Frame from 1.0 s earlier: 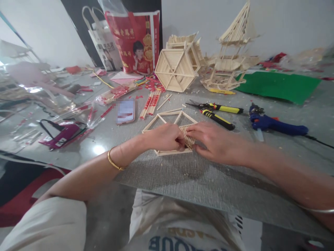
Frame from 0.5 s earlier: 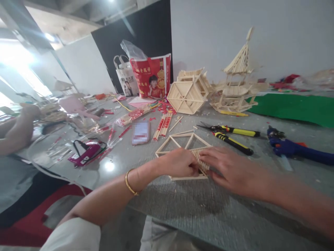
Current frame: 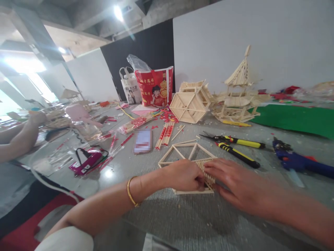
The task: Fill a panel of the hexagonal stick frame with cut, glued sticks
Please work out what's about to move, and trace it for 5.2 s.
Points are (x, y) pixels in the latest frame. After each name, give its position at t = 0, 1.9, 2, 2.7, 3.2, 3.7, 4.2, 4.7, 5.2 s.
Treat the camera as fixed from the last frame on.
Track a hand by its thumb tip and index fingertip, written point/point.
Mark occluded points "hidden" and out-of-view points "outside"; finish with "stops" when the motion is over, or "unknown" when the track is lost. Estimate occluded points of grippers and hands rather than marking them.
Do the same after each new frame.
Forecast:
hexagonal stick frame with one filled panel: (188, 166) (188, 166) (188, 166) (190, 163) (190, 165) (202, 165) stops
blue hot glue gun: (302, 162) (302, 162) (302, 162) (302, 162) (302, 162) (302, 162) (302, 162) (332, 157) (281, 176)
cut wooden stick: hidden hidden hidden (188, 161) (181, 152) (183, 152) (185, 148) (191, 153) (178, 140)
left hand: (201, 187)/(202, 192) (204, 183)/(204, 186) (205, 180)/(203, 183) (198, 154)/(194, 156) (188, 144)/(186, 147) (189, 147)/(187, 150) (193, 141)/(190, 147) (196, 148)/(195, 146) (181, 136)/(180, 136)
right hand: (217, 183)/(203, 175) (221, 177)/(209, 170) (221, 177)/(210, 170) (205, 179)/(209, 185) (206, 191)/(206, 187) (202, 191)/(209, 196) outside (299, 156)/(307, 163) unknown

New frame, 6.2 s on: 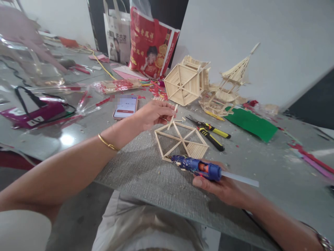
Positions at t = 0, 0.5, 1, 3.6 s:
blue hot glue gun: (198, 167) (198, 165) (247, 145) hidden
cut wooden stick: (173, 116) (175, 119) (175, 111) (196, 132)
left hand: (176, 114)/(176, 113) (177, 117)/(178, 116) (177, 106)/(175, 107) (202, 131)/(198, 130)
right hand: (194, 177)/(197, 179) (193, 176)/(199, 182) (237, 160)/(226, 154) unknown

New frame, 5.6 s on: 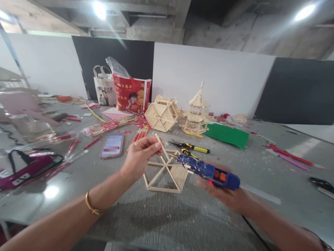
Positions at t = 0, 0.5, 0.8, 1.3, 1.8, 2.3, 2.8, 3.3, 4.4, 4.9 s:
blue hot glue gun: (210, 172) (209, 173) (208, 173) (209, 174) (221, 163) (227, 158) (230, 164) stops
cut wooden stick: (163, 148) (161, 145) (161, 145) (160, 144) (163, 148) (172, 166) (168, 187) (167, 187) stops
left hand: (163, 144)/(160, 144) (160, 141)/(157, 140) (160, 141)/(157, 139) (159, 140)/(156, 138) (164, 145)/(163, 144) (176, 166)/(178, 164) (171, 172)/(176, 178) (169, 178)/(168, 187) (168, 183)/(168, 193) (169, 184)/(173, 194)
right hand: (200, 183)/(201, 170) (198, 185)/(203, 184) (199, 185)/(205, 185) (198, 184)/(204, 188) unknown

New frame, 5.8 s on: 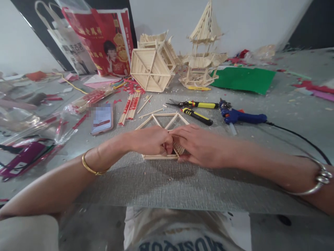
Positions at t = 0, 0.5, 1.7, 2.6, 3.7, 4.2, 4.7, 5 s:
cut wooden stick: (161, 155) (161, 155) (167, 154) (168, 154) (168, 155) (163, 154) stops
left hand: (164, 153)/(169, 158) (164, 153)/(169, 158) (162, 151)/(166, 156) (163, 152)/(167, 157) (163, 149)/(169, 153) (155, 149)/(161, 152) (155, 153)/(161, 156) (154, 153)/(160, 157)
right hand: (179, 159)/(172, 148) (179, 158)/(171, 149) (186, 154)/(175, 140) (186, 154)/(174, 141) (186, 157)/(175, 142) (174, 153)/(172, 155) (169, 154)/(165, 158) (170, 153)/(167, 159)

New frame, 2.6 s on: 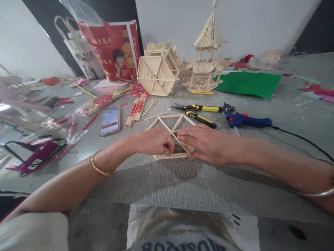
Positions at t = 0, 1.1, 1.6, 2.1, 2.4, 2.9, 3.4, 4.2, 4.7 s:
left hand: (167, 153)/(171, 158) (168, 150)/(173, 154) (160, 150)/(165, 153) (159, 154)/(165, 157) (159, 153)/(164, 158) (159, 151)/(166, 153) (165, 155)/(169, 161) (166, 150)/(169, 153) (126, 111)/(122, 118)
right hand: (189, 156)/(178, 143) (190, 158)/(179, 144) (178, 154)/(176, 156) (173, 155)/(169, 159) (174, 154)/(171, 160) (177, 154)/(172, 156) (180, 158)/(182, 160) (190, 138)/(183, 138) (262, 89)/(268, 103)

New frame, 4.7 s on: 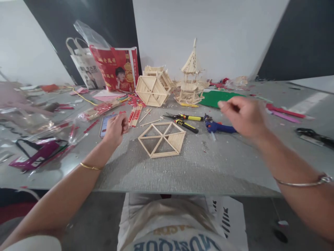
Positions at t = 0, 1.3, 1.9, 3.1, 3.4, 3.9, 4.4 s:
thin wooden stick: (150, 123) (150, 123) (150, 123) (150, 123) (150, 123) (151, 121) (168, 137)
left hand: (128, 116)/(124, 122) (155, 148)/(154, 151) (155, 150)/(154, 152) (167, 150)/(170, 151) (143, 106)/(144, 106) (146, 123)/(146, 124) (166, 139)/(168, 139)
right hand: (221, 105)/(226, 114) (159, 150)/(159, 155) (158, 153)/(156, 158) (186, 126)/(185, 131) (187, 126)/(182, 124) (183, 130)/(179, 130) (190, 122)/(184, 120)

